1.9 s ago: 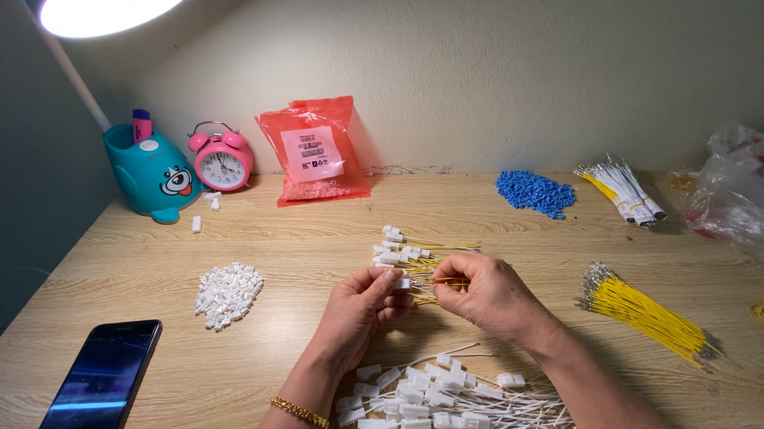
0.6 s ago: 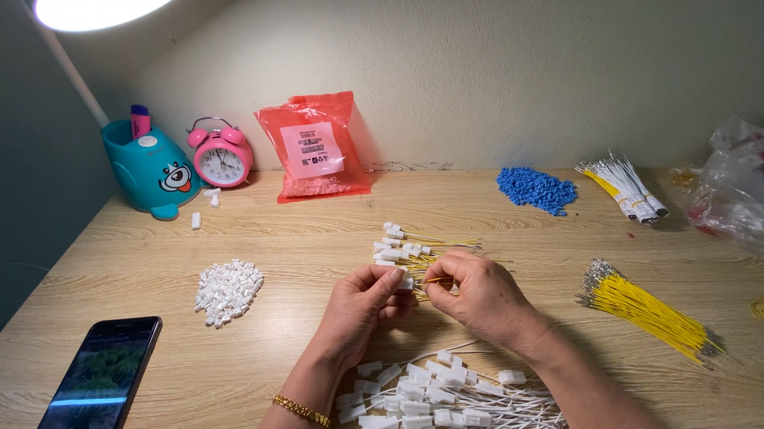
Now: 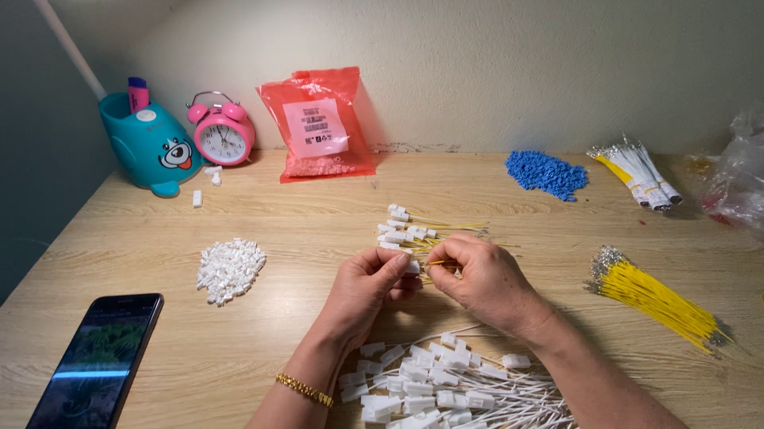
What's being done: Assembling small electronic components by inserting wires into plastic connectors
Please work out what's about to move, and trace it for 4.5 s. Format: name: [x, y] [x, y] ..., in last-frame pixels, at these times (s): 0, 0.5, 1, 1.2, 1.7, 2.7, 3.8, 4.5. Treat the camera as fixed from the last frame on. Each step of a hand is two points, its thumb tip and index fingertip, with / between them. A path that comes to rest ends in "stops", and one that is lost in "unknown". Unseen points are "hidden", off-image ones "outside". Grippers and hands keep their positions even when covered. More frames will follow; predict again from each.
white connector with white wire: hidden hidden hidden hidden [426, 282] [418, 269] stops
yellow wire with metal terminal: hidden hidden [418, 322] [427, 321] [470, 275] [467, 264] [455, 265] [448, 272]
left hand: [408, 257]/[409, 264] [411, 254]/[411, 249] [407, 257]/[410, 244] [413, 261]/[418, 247] [410, 261]/[421, 253] [411, 269]/[417, 263] stops
right hand: [433, 270]/[433, 271] [428, 273]/[420, 275] [416, 340]/[430, 335] [425, 338]/[439, 332] [463, 293]/[472, 292] [453, 264]/[457, 271] [453, 265]/[451, 268] [436, 271]/[438, 275]

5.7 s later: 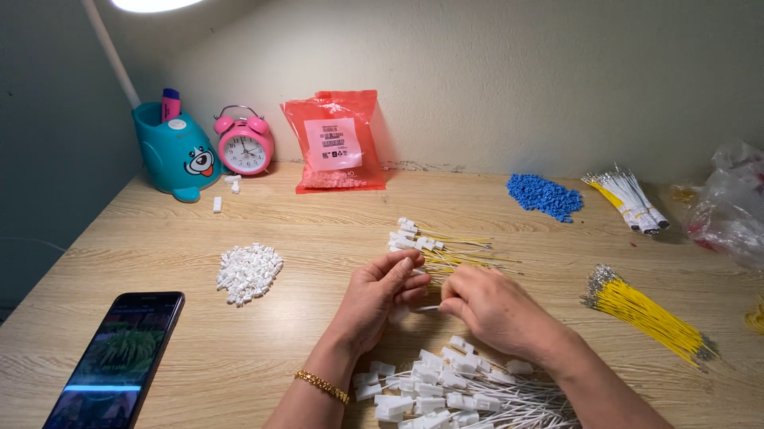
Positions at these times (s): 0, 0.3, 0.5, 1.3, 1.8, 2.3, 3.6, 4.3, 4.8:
white connector with white wire: [400, 313] [425, 283] [432, 283] [421, 285] [428, 283] [429, 281] [423, 276] stops
yellow wire with metal terminal: hidden hidden hidden hidden [539, 249] [444, 271] [450, 273] [438, 275] [436, 270]
left hand: [408, 263]/[417, 255] [418, 269]/[426, 261] [426, 283]/[429, 271] [407, 284]/[416, 275] [419, 280]/[424, 273] [423, 272]/[426, 273] [413, 266]/[415, 266] stops
right hand: [441, 305]/[453, 307] [470, 286]/[478, 292] [469, 289]/[476, 294] [618, 301]/[630, 308] [543, 254]/[536, 258] [448, 274]/[444, 280] [442, 273]/[448, 285] [436, 270]/[440, 273] [437, 264]/[438, 268]

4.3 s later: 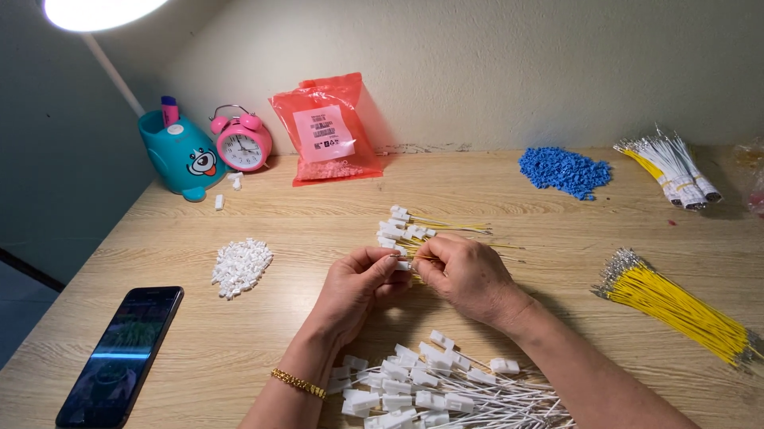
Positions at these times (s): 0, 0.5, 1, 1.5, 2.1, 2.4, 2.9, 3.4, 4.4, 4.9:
white connector with white wire: [504, 366] [504, 366] [502, 366] [413, 267] [398, 259] [400, 261] [401, 261] [405, 264] [410, 268] [402, 261]
yellow wire with metal terminal: [420, 267] [416, 263] [454, 290] hidden hidden hidden hidden hidden hidden hidden
yellow wire with metal terminal: hidden hidden [521, 343] [437, 262] [438, 255] [439, 252] [446, 251] [441, 258] [430, 265] hidden
left hand: [396, 257]/[398, 255] [396, 255]/[398, 254] [399, 260]/[402, 246] [409, 280]/[416, 257] [396, 264]/[401, 254] [395, 265]/[402, 255] [396, 266]/[403, 255] [401, 268]/[408, 257] [406, 268]/[411, 257] [412, 265]/[410, 243]
right hand: [417, 263]/[424, 265] [416, 256]/[418, 261] [507, 376]/[521, 361] [421, 276]/[430, 274] [438, 262]/[436, 262] [439, 258]/[439, 263] [441, 255]/[445, 265] [437, 260]/[442, 273] [423, 266]/[427, 271] [425, 346]/[448, 337]

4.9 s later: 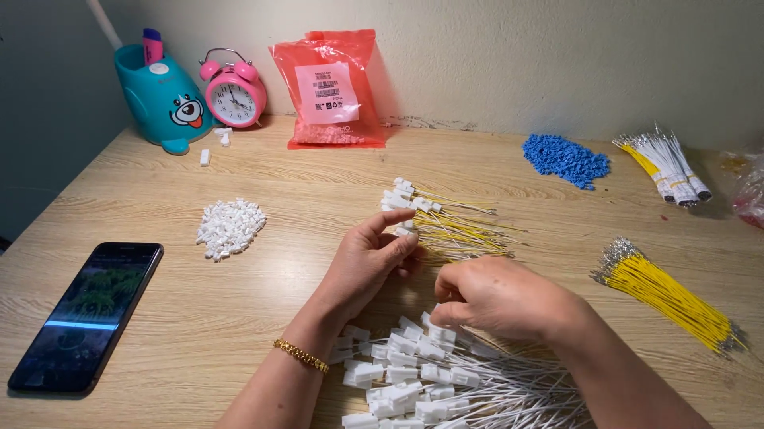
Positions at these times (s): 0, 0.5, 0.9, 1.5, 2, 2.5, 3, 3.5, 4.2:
white connector with white wire: hidden hidden [425, 249] [414, 244] [416, 242] [419, 241] [415, 246] [415, 253] [406, 234]
yellow wire with metal terminal: hidden hidden hidden hidden [672, 224] [507, 205] [455, 235] [439, 247] [446, 227]
left hand: [418, 237]/[416, 214] [422, 237]/[429, 222] [422, 254]/[431, 243] [403, 248]/[408, 236] [406, 246]/[410, 234] [411, 242]/[417, 233] [410, 248]/[413, 239] [407, 252]/[409, 245] [398, 235]/[404, 222]
right hand: [431, 319]/[453, 311] [438, 260]/[439, 268] [425, 251]/[422, 243] [635, 264]/[648, 268] [675, 228]/[673, 241] [490, 219]/[483, 198] [439, 242]/[442, 248] [433, 254]/[438, 253] [435, 232]/[446, 246]

